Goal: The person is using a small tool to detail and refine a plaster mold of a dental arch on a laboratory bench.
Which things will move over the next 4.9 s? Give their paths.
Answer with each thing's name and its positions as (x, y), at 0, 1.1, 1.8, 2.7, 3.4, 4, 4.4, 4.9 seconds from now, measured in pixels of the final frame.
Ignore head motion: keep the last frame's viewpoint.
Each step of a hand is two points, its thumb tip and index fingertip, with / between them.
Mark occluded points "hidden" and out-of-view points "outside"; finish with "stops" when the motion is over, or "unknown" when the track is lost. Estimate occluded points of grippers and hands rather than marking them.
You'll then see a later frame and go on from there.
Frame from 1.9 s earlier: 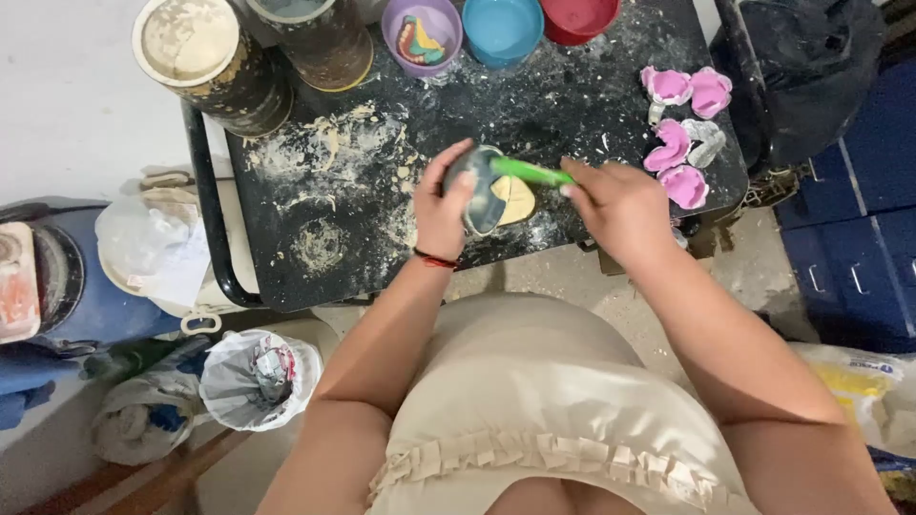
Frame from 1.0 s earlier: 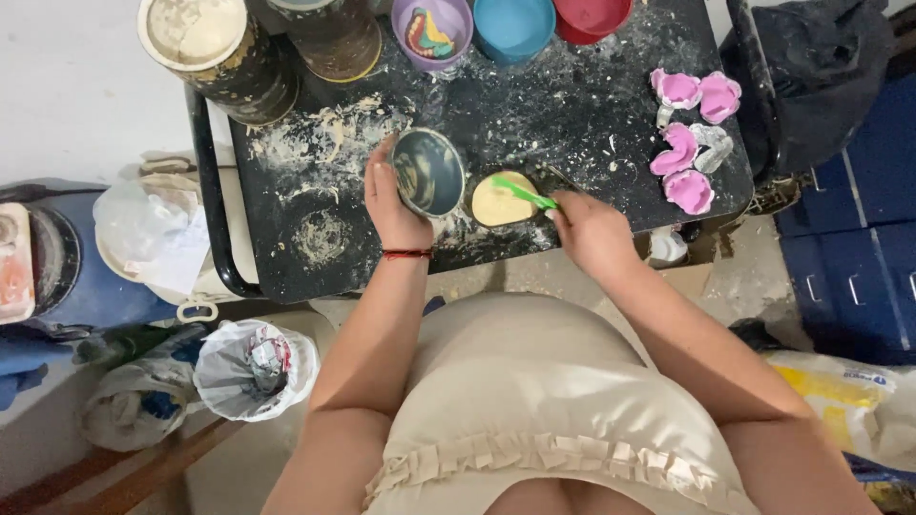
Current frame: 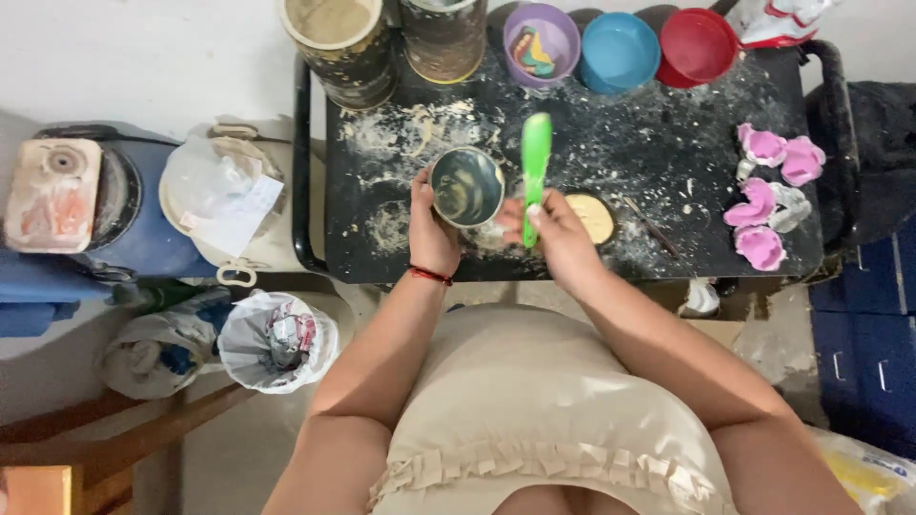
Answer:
dark rubber mixing bowl: (467, 187) (452, 172) stops
green plastic spatula: (534, 177) (455, 141) stops
dental arch model with pink gums and teal palate: (531, 51) (531, 51) (526, 56) (527, 54) (527, 54) (526, 57) (541, 15) (588, 18)
left hand: (428, 185)/(435, 169) (431, 225)/(422, 205) (397, 286)/(394, 271) (399, 284)/(399, 270) (404, 274)/(402, 261) (382, 290)/(381, 277) (390, 282)/(390, 269) (386, 280)/(389, 266)
right hand: (532, 208)/(523, 200) (460, 198)/(463, 190) (535, 47)/(513, 42) (624, 54)/(626, 39) (574, 11)/(567, 6) (529, 43)/(524, 38) outside (586, 34)/(592, 14)

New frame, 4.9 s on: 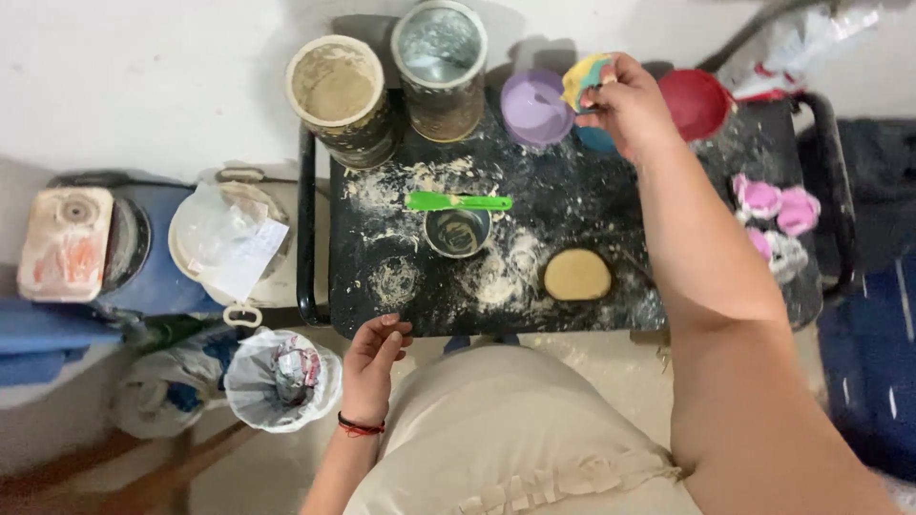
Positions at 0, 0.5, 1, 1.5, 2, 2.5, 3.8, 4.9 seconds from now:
dental arch model with pink gums and teal palate: (588, 83) (776, 372) (697, 512) (733, 370) (588, 286) stops
dental flask filled with yellow plaster: (577, 275) (577, 275) (592, 277) (589, 289) stops
left hand: (394, 336)/(397, 320) (467, 321)/(476, 312) (584, 309)/(583, 230) (580, 318)/(581, 243) (552, 329)/(543, 262) (557, 323)/(555, 276) (570, 317)/(573, 290) (573, 325)/(561, 286)
right hand: (587, 97)/(592, 78) (763, 379)/(792, 371) outside (736, 379)/(757, 369) (600, 276)/(596, 270) (637, 262)/(634, 261) (615, 289)/(605, 277) (622, 286)/(616, 274)

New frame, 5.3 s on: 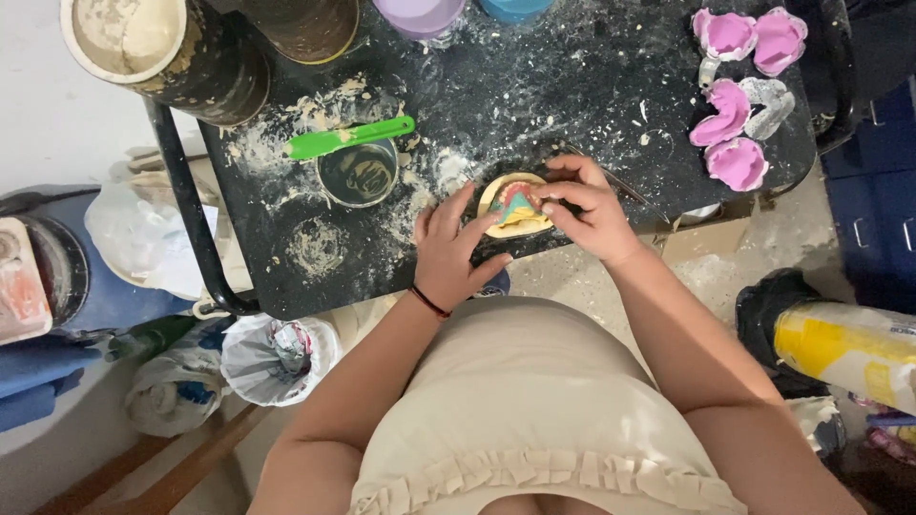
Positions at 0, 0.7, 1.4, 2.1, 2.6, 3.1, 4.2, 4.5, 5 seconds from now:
left hand: (515, 255)/(502, 214) (512, 250)/(501, 213) (518, 260)/(504, 208) (528, 278)/(449, 152) (513, 248)/(473, 183) (464, 225)/(449, 173) (491, 243)/(502, 220) stops
right hand: (545, 204)/(538, 188) (546, 204)/(537, 194) (548, 199)/(540, 187) (579, 217)/(588, 160) (570, 148)/(563, 108) (588, 184)/(585, 145) (533, 243)/(522, 204) (530, 242)/(523, 203) (546, 236)/(527, 202)

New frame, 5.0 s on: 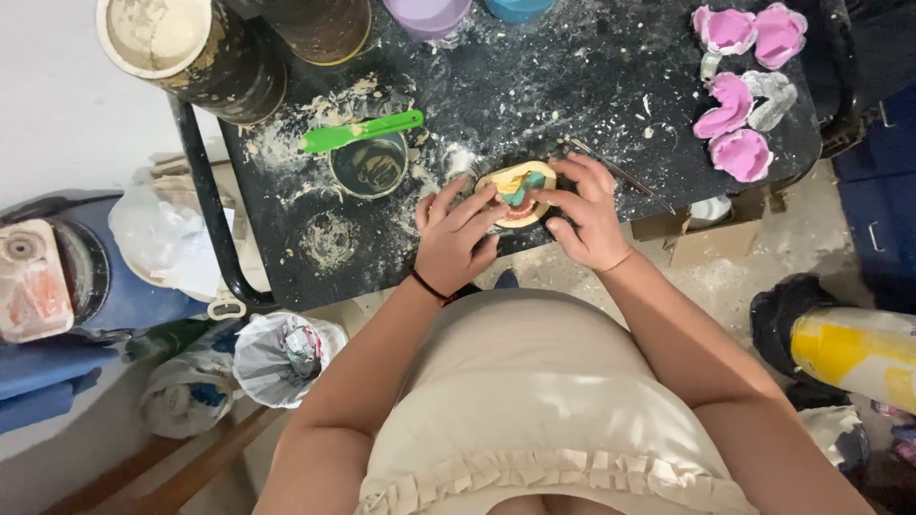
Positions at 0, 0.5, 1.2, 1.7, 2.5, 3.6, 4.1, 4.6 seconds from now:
thin metal sculpting tool: (611, 166) (611, 166) (611, 166) (610, 162) (604, 186) (579, 248) (457, 233) hidden
left hand: (495, 229)/(506, 207) (492, 224)/(507, 207) (501, 236)/(514, 215) (508, 244)/(516, 214) (512, 246)/(522, 217) (501, 258)/(504, 214) (377, 225)/(327, 148) (406, 187)/(376, 94)
right hand: (550, 222)/(531, 191) (553, 221)/(529, 194) (558, 218)/(533, 194) (610, 172)/(614, 150) (588, 191)/(589, 185) (571, 243)/(569, 236) (483, 219)/(487, 208) (486, 220)/(472, 215)

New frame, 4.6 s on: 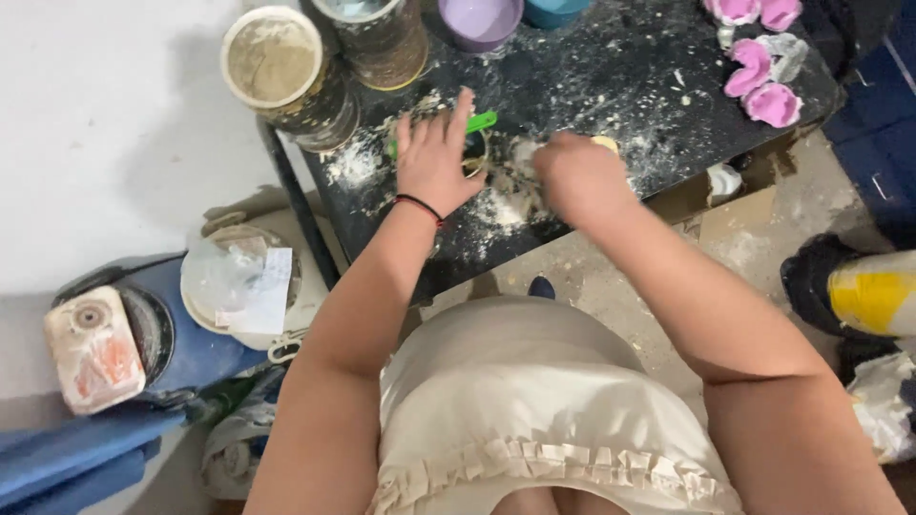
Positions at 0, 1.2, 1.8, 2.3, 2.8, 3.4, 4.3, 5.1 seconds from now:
dental flask filled with yellow plaster: (605, 146) (605, 146) (605, 146) (605, 146) (605, 146) (605, 146) (593, 161) (591, 164)
thin metal sculpting tool: hidden (672, 166) (671, 140) (673, 145) (672, 132) (675, 144) (661, 159) (639, 182)
left hand: (487, 174)/(464, 90) (536, 245)/(540, 217) (535, 244)/(534, 226) (540, 239)/(538, 225) (540, 239)/(537, 227) (538, 240)/(536, 228) (576, 207)/(567, 137) (551, 215)/(543, 152)
right hand: (568, 188)/(555, 185) (639, 178)/(636, 175) (639, 159)/(638, 157) (643, 166)/(645, 162) (640, 147)/(645, 147) (646, 150)/(649, 147) (642, 168)/(645, 162) (628, 191)/(630, 182)

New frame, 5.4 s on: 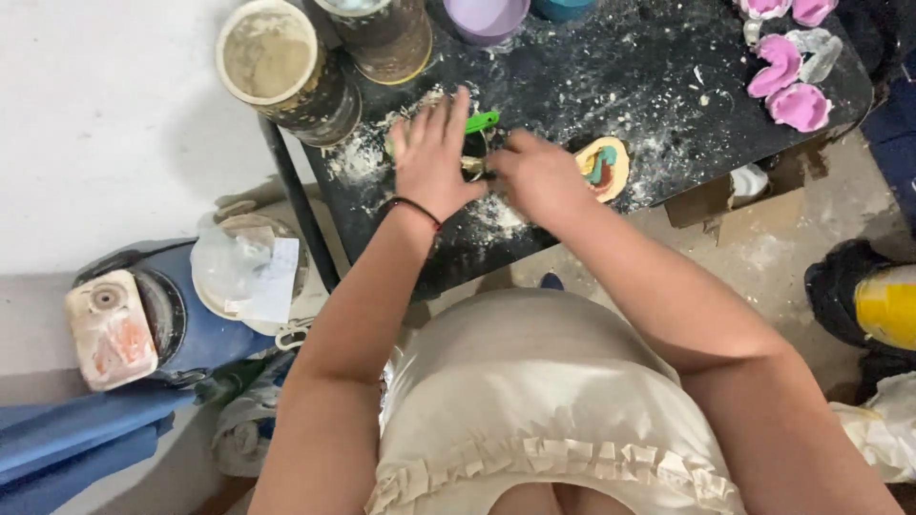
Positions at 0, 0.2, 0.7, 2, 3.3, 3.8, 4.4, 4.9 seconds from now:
thin metal sculpting tool: (490, 166) (493, 165) (666, 161) (642, 195) (485, 175) (631, 166) (618, 223) (631, 218)
left hand: (490, 185)/(460, 88) (481, 175)/(466, 89) (581, 229)/(579, 131) (574, 216)/(576, 146) (475, 179)/(461, 93) (468, 195)/(459, 143) (466, 200)/(458, 168) (513, 264)/(520, 239)
right hand: (497, 183)/(488, 165) (516, 182)/(514, 180) (671, 175)/(660, 177) (641, 196)/(642, 190) (509, 191)/(492, 170) (626, 178)/(625, 164) (616, 225)/(614, 218) (628, 221)/(628, 211)

